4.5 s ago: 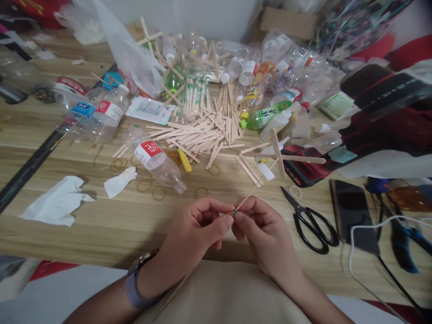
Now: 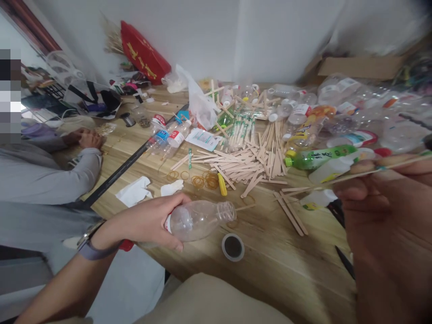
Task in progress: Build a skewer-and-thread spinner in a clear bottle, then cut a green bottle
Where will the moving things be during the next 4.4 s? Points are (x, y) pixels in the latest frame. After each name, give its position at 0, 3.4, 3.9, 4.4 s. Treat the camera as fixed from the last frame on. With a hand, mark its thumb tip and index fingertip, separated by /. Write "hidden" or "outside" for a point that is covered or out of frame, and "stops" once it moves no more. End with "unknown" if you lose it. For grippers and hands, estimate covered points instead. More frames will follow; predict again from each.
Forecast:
clear plastic bottle with red and white label: (174, 224) (204, 235) (213, 229) (210, 227)
wooden skewer spinner with white cap and crossed sticks: hidden (253, 198) (261, 191) (259, 187)
left hand: (183, 251)/(190, 212) (221, 237)/(230, 217) (224, 218)/(238, 217) (220, 221)/(236, 215)

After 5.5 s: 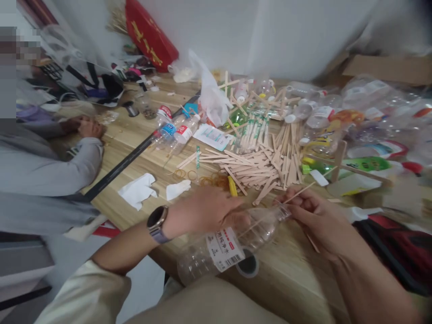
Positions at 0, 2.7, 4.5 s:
wooden skewer spinner with white cap and crossed sticks: (281, 205) (279, 215) (280, 216)
left hand: (248, 221)/(241, 205) (250, 224)/(267, 238) (251, 222)/(266, 242)
right hand: (276, 205)/(285, 200) (297, 205)/(307, 191) (300, 211)/(301, 192)

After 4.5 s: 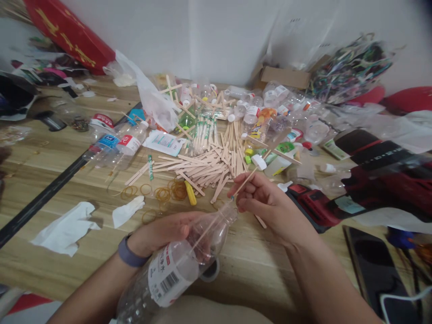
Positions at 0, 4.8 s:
clear plastic bottle with red and white label: (177, 265) (188, 218)
wooden skewer spinner with white cap and crossed sticks: (221, 212) (189, 204)
left hand: (190, 230)/(217, 240) (175, 188)/(206, 188)
right hand: (236, 202)/(235, 184) (193, 165)/(194, 170)

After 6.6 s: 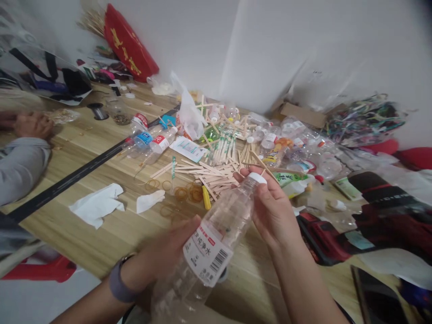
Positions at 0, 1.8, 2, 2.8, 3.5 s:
clear plastic bottle with red and white label: (209, 249) (237, 257) (238, 257) (243, 256) (241, 259)
wooden skewer spinner with white cap and crossed sticks: (231, 219) (251, 234) (257, 232) (257, 230) (256, 229)
right hand: (259, 181)/(252, 170) (287, 185)/(276, 173) (292, 184)/(280, 174) (292, 187)/(281, 176) (285, 190)/(275, 178)

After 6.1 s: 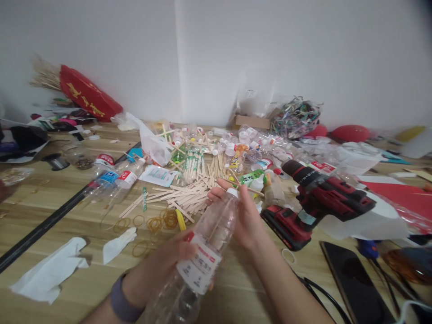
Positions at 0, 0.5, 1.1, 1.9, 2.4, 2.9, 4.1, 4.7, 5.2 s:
clear plastic bottle with red and white label: (199, 261) (200, 264) (198, 275) (197, 281) (193, 239) (189, 236) (154, 218) (173, 235) (174, 252)
wooden skewer spinner with white cap and crossed sticks: (215, 229) (212, 236) (212, 245) (209, 252) (198, 232) (196, 227) (157, 213) (178, 227) (182, 240)
round thread spool with white rim: hidden hidden hidden hidden (187, 309) (187, 309) (189, 306) (267, 275) (266, 273)
right hand: (237, 183)/(219, 184) (222, 189)/(220, 198) (224, 200)/(226, 209) (220, 198)/(221, 208) (214, 270)/(197, 266) (246, 262)/(234, 267) (196, 316)/(191, 312) (269, 279)/(260, 259) (215, 247)/(210, 252)

